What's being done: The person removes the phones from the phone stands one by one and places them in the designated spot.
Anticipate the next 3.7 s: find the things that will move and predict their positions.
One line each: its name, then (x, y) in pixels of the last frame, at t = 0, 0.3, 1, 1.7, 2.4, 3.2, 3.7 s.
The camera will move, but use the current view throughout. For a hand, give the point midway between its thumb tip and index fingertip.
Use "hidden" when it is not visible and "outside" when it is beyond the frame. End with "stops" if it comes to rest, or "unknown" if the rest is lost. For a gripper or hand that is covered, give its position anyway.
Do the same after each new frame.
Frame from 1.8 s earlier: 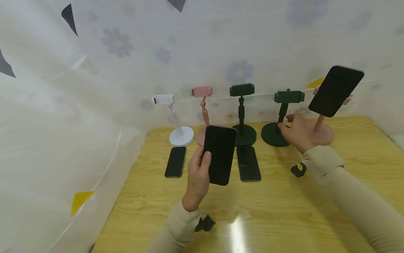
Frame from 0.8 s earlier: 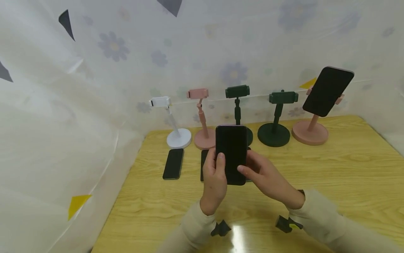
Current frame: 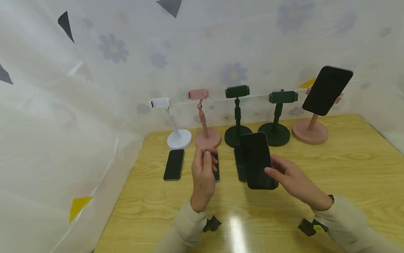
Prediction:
black smartphone: (258, 161) (270, 161) (288, 165) (279, 157) (280, 158) (282, 154) (282, 154)
left hand: (214, 151) (213, 154) (207, 156) (209, 158) (208, 159) (213, 162) (209, 166)
right hand: (265, 167) (279, 167) (294, 168) (291, 165) (291, 165) (305, 144) (319, 120)

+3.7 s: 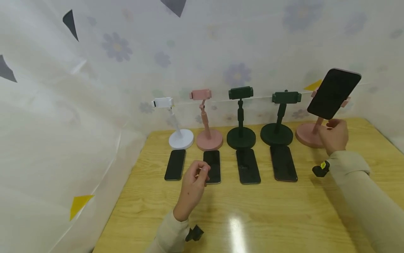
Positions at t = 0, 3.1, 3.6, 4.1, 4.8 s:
purple-edged smartphone: (334, 93) (260, 132) (251, 129) stops
large pink phone stand: (319, 123) (253, 164) (247, 158) (248, 159) (250, 161)
left hand: (211, 168) (223, 157) (237, 131) (240, 138) (241, 140)
right hand: (324, 123) (260, 139) (242, 148) unknown

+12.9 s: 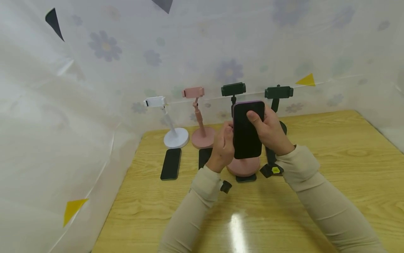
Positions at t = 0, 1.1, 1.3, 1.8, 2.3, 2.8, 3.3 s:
purple-edged smartphone: (248, 129) (248, 130) (248, 130) (249, 130) (249, 130) (247, 133) (236, 133)
left hand: (236, 128) (237, 129) (237, 129) (233, 128) (243, 148) (245, 147) (236, 147)

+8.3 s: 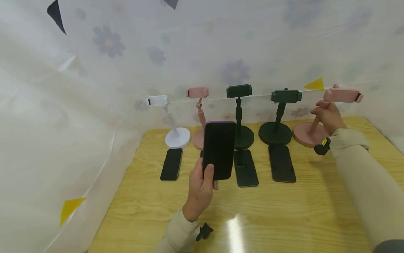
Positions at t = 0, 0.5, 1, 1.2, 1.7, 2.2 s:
purple-edged smartphone: (219, 150) (230, 148) (238, 153) (241, 154) (239, 156) hidden
left hand: (217, 164) (227, 163) (234, 169) (236, 170) (235, 173) unknown

